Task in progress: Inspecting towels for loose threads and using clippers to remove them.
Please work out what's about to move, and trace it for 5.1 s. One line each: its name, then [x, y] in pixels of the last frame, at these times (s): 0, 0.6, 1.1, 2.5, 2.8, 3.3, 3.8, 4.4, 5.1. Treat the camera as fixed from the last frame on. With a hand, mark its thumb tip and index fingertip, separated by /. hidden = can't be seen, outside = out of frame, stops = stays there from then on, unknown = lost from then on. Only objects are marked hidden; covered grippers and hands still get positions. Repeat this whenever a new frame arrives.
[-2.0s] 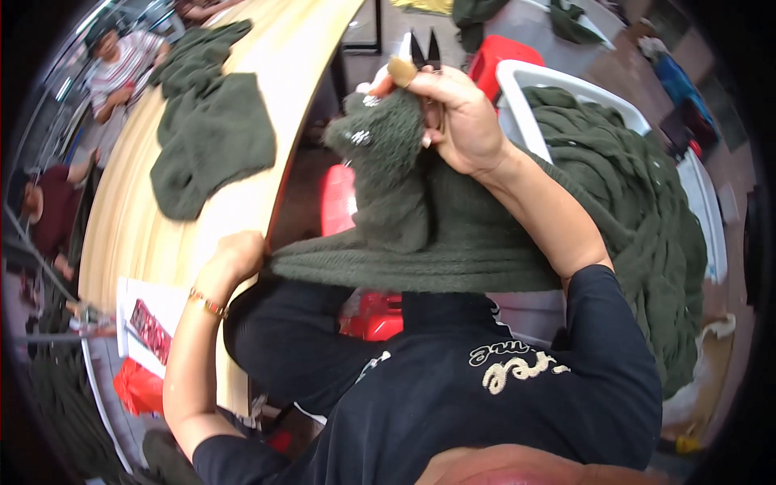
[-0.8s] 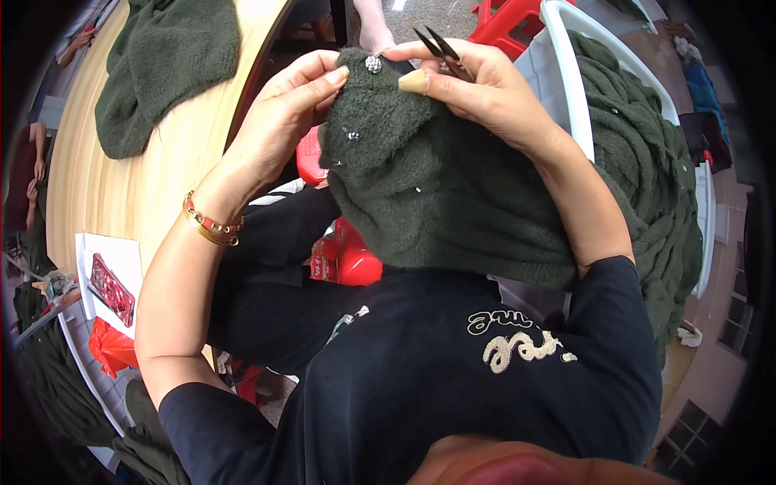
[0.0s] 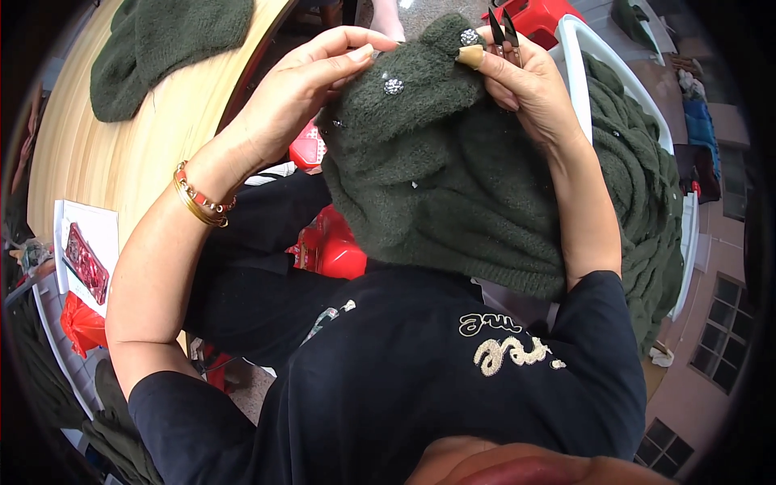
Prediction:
black thread clippers: [506, 42] [502, 50] [496, 52] [434, 105] [440, 89] [522, 48] [514, 48] [514, 53] [505, 54]
dark green fuzzy knit with jeweled buttons: [439, 172] [442, 173] [446, 173] [431, 189] [429, 189] [438, 184] stops
left hand: [373, 49]/[397, 53] [389, 75]/[389, 79] [377, 54]/[385, 57] [392, 65]/[396, 76] [375, 42]/[387, 51] [361, 60]/[381, 91] [378, 55]/[397, 51] [383, 67]/[392, 72] [368, 39]/[377, 50]
right hand: [481, 55]/[467, 39] [471, 62]/[462, 43] [468, 62]/[460, 45] [437, 117]/[413, 93] [433, 121]/[414, 95] [503, 59]/[491, 49] [499, 61]/[489, 50] [493, 67]/[483, 51] [494, 66]/[481, 58]

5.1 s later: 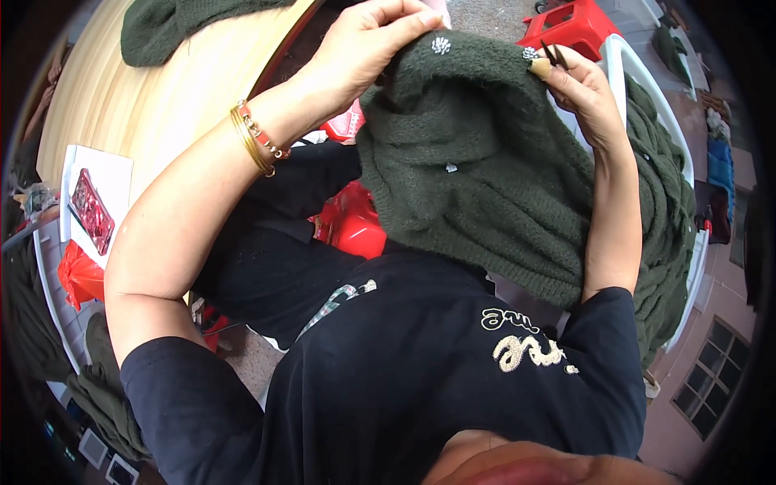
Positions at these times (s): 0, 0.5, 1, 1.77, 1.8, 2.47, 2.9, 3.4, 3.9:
black thread clippers: [557, 59] [489, 59] [483, 82] [483, 85] [484, 85] [487, 80] [532, 68] [547, 58] [544, 62]
dark green fuzzy knit with jeweled buttons: [473, 170] [476, 177] [476, 183] [473, 183] [474, 184] [470, 186] [469, 179] [479, 171] [492, 173]
left hand: [433, 18]/[438, 30] [454, 18]/[466, 27] [470, 46]/[474, 61] [476, 47]/[478, 59] [476, 46]/[478, 59] [455, 29]/[458, 47] [436, 35]/[453, 62] [431, 40]/[452, 45] [450, 81]/[462, 50]
right hand: [545, 69]/[531, 58] [496, 77]/[477, 51] [484, 106]/[462, 73] [492, 102]/[468, 76] [493, 102]/[469, 75] [492, 93]/[468, 61] [504, 86]/[494, 68] [525, 71]/[516, 54] [512, 79]/[507, 63]

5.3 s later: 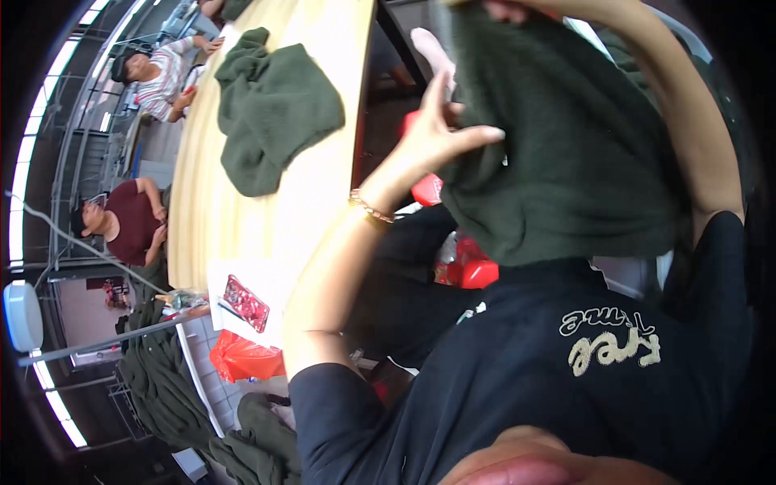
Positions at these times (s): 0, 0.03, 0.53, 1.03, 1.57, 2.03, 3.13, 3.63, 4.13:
black thread clippers: hidden hidden [176, 15] hidden hidden hidden hidden hidden [505, 106]
dark green fuzzy knit with jeweled buttons: [552, 152] [574, 153] [528, 130] [214, 115] [253, 134] stops
dark green fuzzy knit with jeweled buttons: hidden hidden hidden hidden [716, 125] [718, 123] [402, 109] [475, 157] [474, 172]
left hand: [482, 128]/[458, 83] [499, 136]/[479, 83] [397, 37]/[408, 18] [136, 145]/[155, 144] [252, 83]/[254, 77] [299, 97]/[302, 86] [403, 93]/[415, 66] [440, 145]/[450, 121] [443, 151]/[455, 128]
right hand: outside/[468, 5] outside/[435, 6] [175, 32]/[198, 22] unknown

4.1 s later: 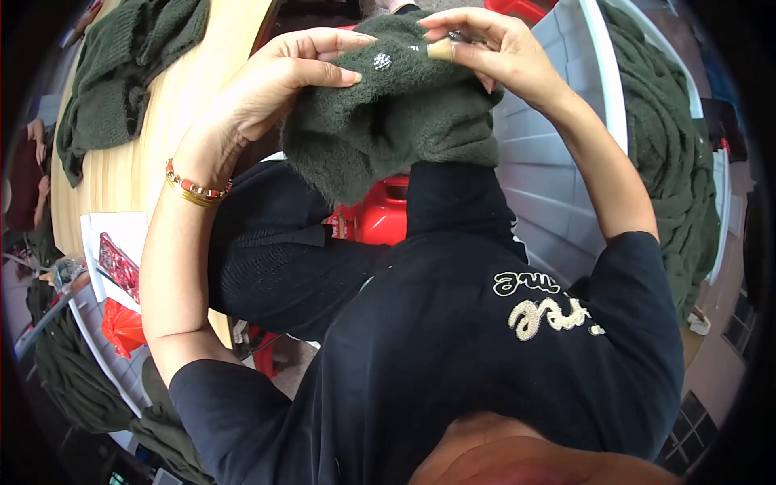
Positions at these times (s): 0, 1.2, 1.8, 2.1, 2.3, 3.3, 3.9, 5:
black thread clippers: [461, 38] [425, 55] [428, 48] [408, 51] [373, 96] [360, 244] [355, 224] hidden
dark green fuzzy knit with jeweled buttons: [394, 112] [401, 109] [394, 104] [385, 108] [356, 145] [350, 252] [343, 249] [352, 198]
left hand: [356, 79]/[380, 51] [374, 44]/[378, 37] [367, 39]/[374, 33] [355, 39]/[360, 34] [326, 83]/[329, 75] [319, 212]/[324, 197] [320, 212]/[321, 201] [323, 205]/[327, 177]
right hand: [442, 45]/[432, 27] [432, 79]/[408, 49] [430, 63]/[405, 32] [415, 66]/[390, 37] [382, 113]/[357, 88] [370, 253]/[345, 247] [363, 232]/[340, 216] [372, 185]/[358, 159]

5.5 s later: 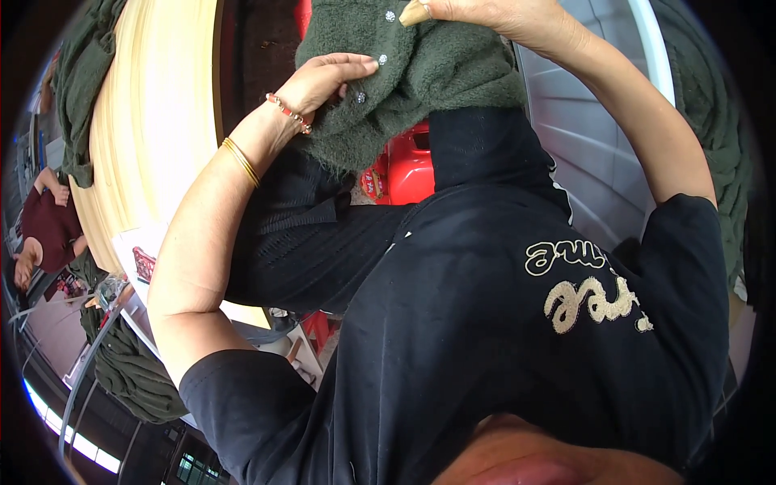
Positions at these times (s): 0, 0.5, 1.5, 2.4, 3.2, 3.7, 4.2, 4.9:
black thread clippers: hidden outside [427, 0] [406, 12] [409, 23] outside outside outside
left hand: [374, 74]/[370, 64] [360, 47]/[364, 42] [360, 58]/[369, 53] [352, 11]/[357, 11] [352, 12]/[362, 10] [359, 37]/[365, 50] [365, 49]/[371, 49] [322, 29]/[334, 30]
right hand: [419, 14]/outside [427, 18]/outside [434, 17]/outside [413, 26]/[391, 4] [418, 52]/[385, 33] [424, 18]/outside [415, 17]/outside [421, 2]/outside

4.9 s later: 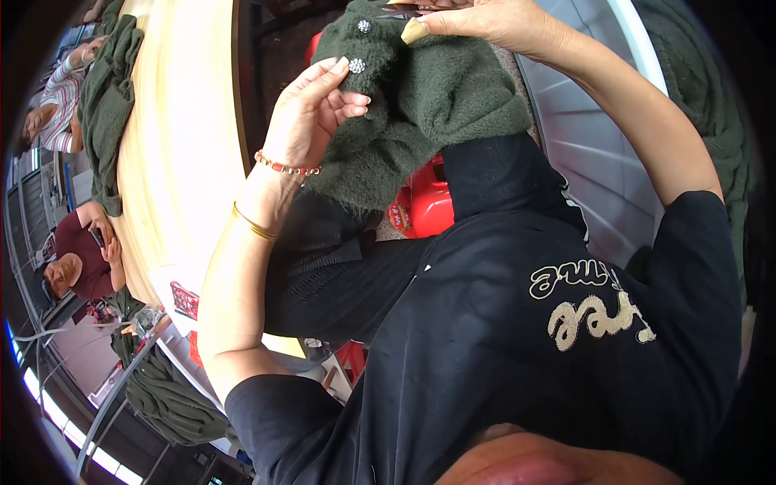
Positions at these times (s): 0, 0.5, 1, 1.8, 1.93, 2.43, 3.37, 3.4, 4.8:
black thread clippers: [410, 11] [405, 36] [403, 43] [403, 43] [405, 44] [405, 51] [398, 83] stops
dark green fuzzy knit with jeweled buttons: [406, 104] [399, 122] [400, 128] [400, 128] [402, 128] [400, 130] [406, 133] [405, 134] [412, 135]
left hand: [335, 66]/[347, 66] [337, 79]/[351, 85] [327, 94]/[339, 86] [344, 88]/[344, 79] [347, 89]/[346, 80] [349, 89]/[353, 82] [340, 73]/[347, 66] stops
right hand: [420, 31]/[390, 13] [415, 53]/[387, 36] [409, 67]/[384, 44] [409, 65]/[385, 42] [410, 67]/[387, 44] [411, 72]/[384, 51] [415, 106]/[381, 77] [414, 102]/[382, 76] [414, 111]/[381, 91]

